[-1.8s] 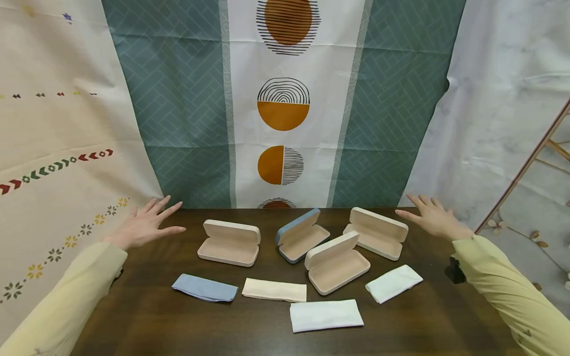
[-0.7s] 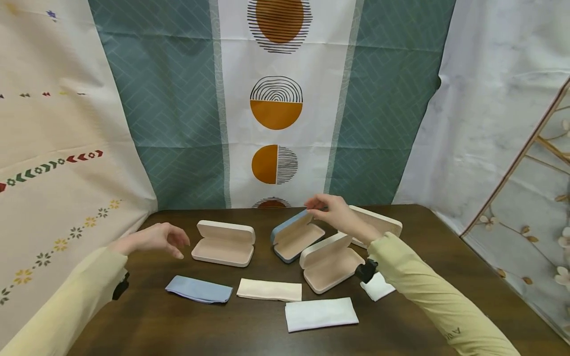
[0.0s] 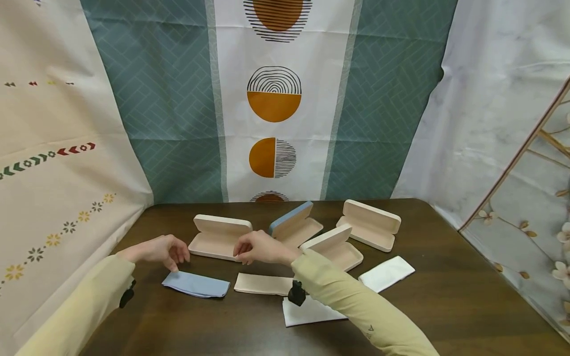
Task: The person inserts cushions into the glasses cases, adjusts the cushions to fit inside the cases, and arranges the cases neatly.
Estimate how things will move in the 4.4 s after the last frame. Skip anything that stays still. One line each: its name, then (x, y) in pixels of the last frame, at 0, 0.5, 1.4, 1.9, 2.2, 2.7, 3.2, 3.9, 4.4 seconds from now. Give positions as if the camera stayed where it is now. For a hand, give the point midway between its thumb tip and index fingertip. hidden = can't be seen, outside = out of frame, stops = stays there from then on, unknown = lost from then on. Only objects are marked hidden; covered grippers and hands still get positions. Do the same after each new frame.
light blue folded cloth: (196, 285) (196, 285) (198, 280) (202, 263) (206, 251) (214, 242) stops
left hand: (179, 267) (176, 273) (171, 270) (174, 256) (179, 241) (189, 231) (195, 235) (195, 237) (195, 240)
right hand: (232, 259) (222, 281) (221, 279) (224, 262) (229, 254) (239, 246) stops

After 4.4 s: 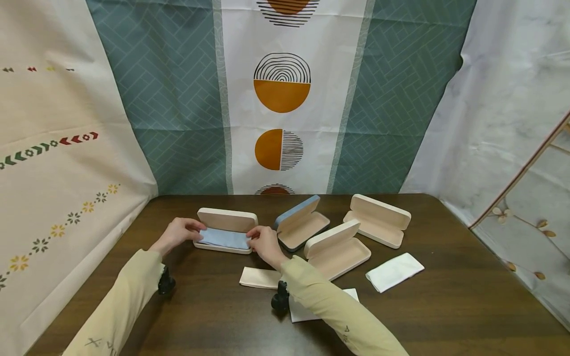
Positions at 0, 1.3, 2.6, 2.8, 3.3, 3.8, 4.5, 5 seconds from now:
left hand: (200, 233) (197, 212) (202, 212) (201, 212) (201, 215) (200, 220) stops
right hand: (244, 241) (245, 218) (246, 215) (246, 216) (245, 220) (244, 222) (242, 225) (241, 226)

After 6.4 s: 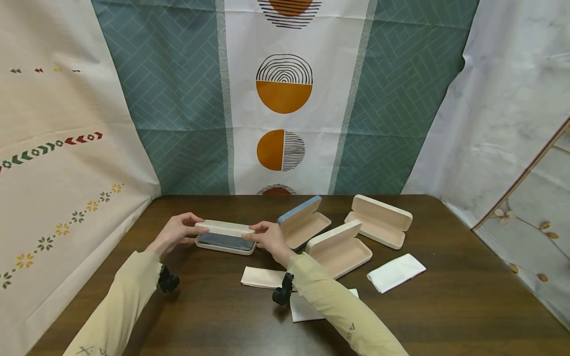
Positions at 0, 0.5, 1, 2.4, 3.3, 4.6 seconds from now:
white glasses case: (225, 237) (225, 237) (225, 239) (213, 229) stops
left hand: (202, 227) (201, 229) (200, 232) (187, 226) (195, 210) (264, 260)
right hand: (242, 233) (242, 238) (242, 238) (236, 222) (229, 211) (292, 266)

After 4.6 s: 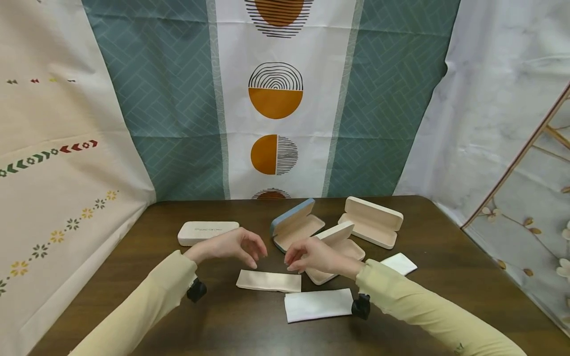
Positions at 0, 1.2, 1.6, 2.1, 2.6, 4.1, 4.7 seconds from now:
cream folded cloth: (269, 281) (268, 279) (268, 278) (277, 271) (303, 265) (334, 258) (335, 260)
left hand: (258, 261) (249, 277) (244, 276) (252, 270) (277, 267) (309, 270) (304, 267)
right hand: (285, 266) (288, 282) (289, 280) (300, 271) (323, 256) (353, 245) (352, 248)

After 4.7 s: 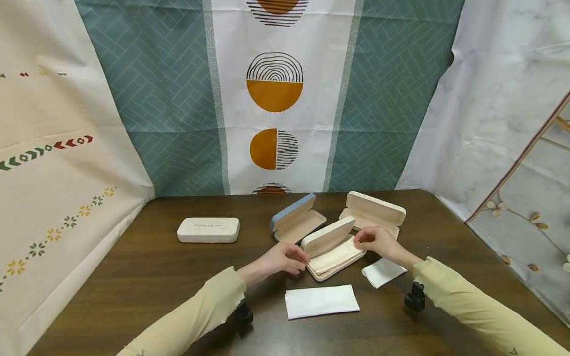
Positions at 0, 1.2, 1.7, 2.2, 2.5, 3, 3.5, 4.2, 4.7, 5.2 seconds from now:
left hand: (304, 264) (307, 239) (307, 240) (310, 242) (311, 244) (314, 248) (316, 251) (316, 252) stops
right hand: (353, 245) (349, 217) (345, 218) (347, 221) (350, 222) (353, 227) (355, 229) (354, 228) (354, 230) (355, 233)

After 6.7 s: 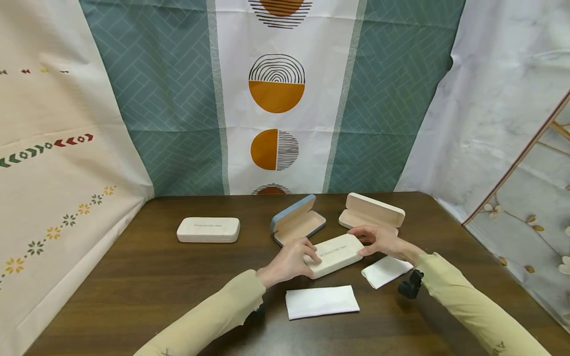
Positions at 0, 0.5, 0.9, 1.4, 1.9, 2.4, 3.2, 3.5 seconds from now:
white glasses case: (334, 256) (311, 256) (292, 260) (262, 263) (233, 264) (201, 265) (194, 264) (194, 264)
left hand: (316, 270) (290, 269) (268, 271) (236, 270) (202, 271) (168, 269) (164, 261) (171, 249)
right hand: (352, 243) (331, 246) (313, 251) (285, 258) (255, 262) (225, 262) (223, 257) (246, 251)

